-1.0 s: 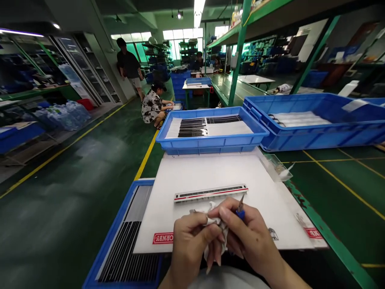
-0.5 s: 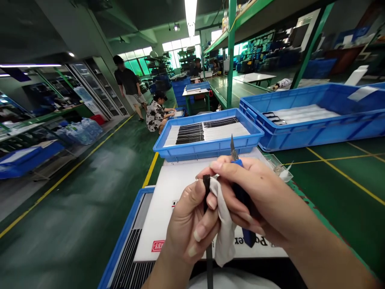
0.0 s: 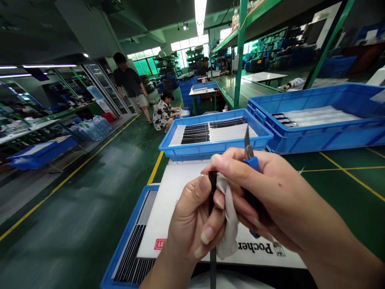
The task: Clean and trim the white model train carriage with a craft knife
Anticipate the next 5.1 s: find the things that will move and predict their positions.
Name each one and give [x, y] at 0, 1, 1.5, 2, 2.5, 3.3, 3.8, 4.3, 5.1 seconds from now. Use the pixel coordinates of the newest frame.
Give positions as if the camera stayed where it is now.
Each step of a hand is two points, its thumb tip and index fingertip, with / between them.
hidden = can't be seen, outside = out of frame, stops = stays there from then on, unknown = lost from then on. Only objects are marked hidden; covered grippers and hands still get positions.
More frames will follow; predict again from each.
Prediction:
white model train carriage with red stripe: [181, 207] [181, 207] [181, 207] [181, 207] [219, 178] [216, 181] [212, 182] [208, 181] [202, 181]
blue craft knife: [251, 177] [228, 229] [248, 242] [275, 208] [260, 198] [257, 198] [257, 200] stops
white wiping cloth: [227, 217] [237, 169] stops
long black window strip: [213, 225] [203, 207] [225, 217] [218, 197] [220, 195] [218, 197] [216, 198] [210, 198] [218, 200]
left hand: [209, 179]/[225, 207] [182, 165]/[186, 165] [199, 206]/[211, 201] [200, 201]/[208, 199] [203, 198]/[208, 193] [202, 198]/[207, 194] [201, 199]/[206, 195] [224, 207]/[223, 191] [227, 214]/[211, 190]
right hand: [217, 150]/[231, 199] [205, 232]/[208, 232] [232, 220]/[236, 245] [260, 186]/[257, 193] [245, 184]/[246, 190] [243, 187]/[246, 192] [242, 190]/[247, 194] [242, 190]/[246, 193] [242, 193]/[247, 194]

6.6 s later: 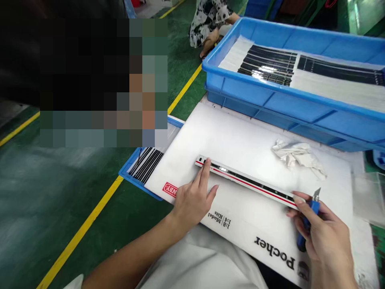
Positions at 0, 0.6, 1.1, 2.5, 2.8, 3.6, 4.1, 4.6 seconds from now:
blue craft knife: [309, 218] [309, 218] [308, 218] [310, 216] [310, 216] [313, 207] stops
left hand: [214, 184]/[211, 158] [214, 190]/[215, 162] [219, 192]/[221, 164] [217, 185]/[220, 157] [216, 183]/[220, 155] [282, 217]/[287, 186] [290, 225]/[294, 192] [288, 224]/[299, 190]
right hand: [292, 197]/[294, 195] [293, 196]/[295, 195] [291, 196]/[296, 196] [294, 192]/[292, 191] [295, 192]/[292, 190] [302, 191]/[289, 188] stops

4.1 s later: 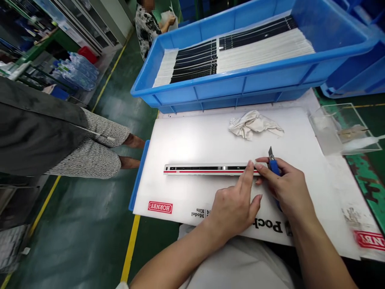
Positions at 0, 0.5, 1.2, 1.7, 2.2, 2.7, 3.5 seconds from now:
blue craft knife: [274, 169] [275, 169] [274, 169] [276, 172] [276, 172] [275, 172] [283, 165]
left hand: [260, 196]/[251, 164] [255, 196]/[246, 163] [220, 188]/[207, 163] [212, 188]/[199, 163] [195, 186]/[179, 164] [189, 185]/[173, 165] [184, 173]/[185, 165]

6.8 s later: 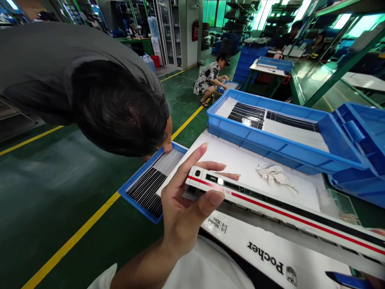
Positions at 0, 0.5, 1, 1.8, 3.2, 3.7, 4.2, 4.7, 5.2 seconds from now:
white model train carriage with red stripe: [280, 215] [281, 211] [291, 205] [270, 197] [284, 202] [277, 199] [250, 198] [239, 194] [239, 193]
blue craft knife: hidden hidden outside outside hidden hidden [327, 260] [291, 227] [272, 220]
long black window strip: [280, 206] [282, 203] [291, 197] [271, 190] [285, 195] [278, 190] [251, 192] [242, 192] [243, 193]
left hand: [221, 189]/[204, 148] [219, 183]/[206, 146] [219, 168]/[204, 145] [217, 168]/[200, 140] [228, 181]/[215, 152] [223, 172]/[206, 150] [220, 170]/[209, 151] [243, 201]/[237, 166] [251, 206]/[248, 170]

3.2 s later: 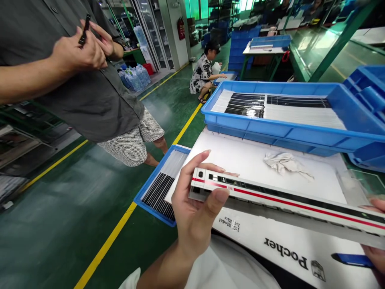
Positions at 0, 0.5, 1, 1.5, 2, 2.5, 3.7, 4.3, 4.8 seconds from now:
white model train carriage with red stripe: [283, 205] [277, 200] [256, 195] [241, 195] [240, 194] [234, 191] [229, 184] [231, 180] [227, 178]
blue craft knife: hidden hidden [354, 254] [303, 224] [281, 218] [269, 210] [265, 213] [266, 205] [255, 207]
long black window strip: [283, 197] [277, 189] [256, 188] [243, 193] [244, 193] [238, 189] [234, 184] [236, 180] [234, 180]
left hand: [220, 188]/[205, 157] [216, 177]/[198, 154] [217, 172]/[206, 152] [244, 203]/[232, 166] [254, 207]/[245, 169] [249, 201]/[241, 167] [240, 194]/[230, 161] [240, 192]/[230, 158] [245, 203]/[233, 156]

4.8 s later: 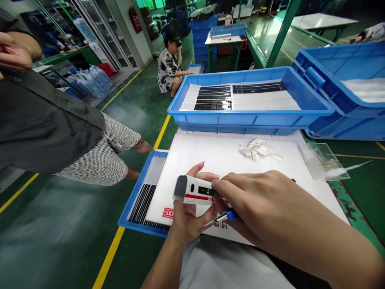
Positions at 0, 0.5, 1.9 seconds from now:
white model train carriage with red stripe: [199, 191] [197, 186] [222, 168]
blue craft knife: [230, 216] [227, 205] hidden
left hand: [218, 218]/[200, 165] [216, 202]/[199, 163] [199, 176]/[199, 176]
right hand: [229, 205]/[221, 202] [228, 198]/[212, 190] unknown

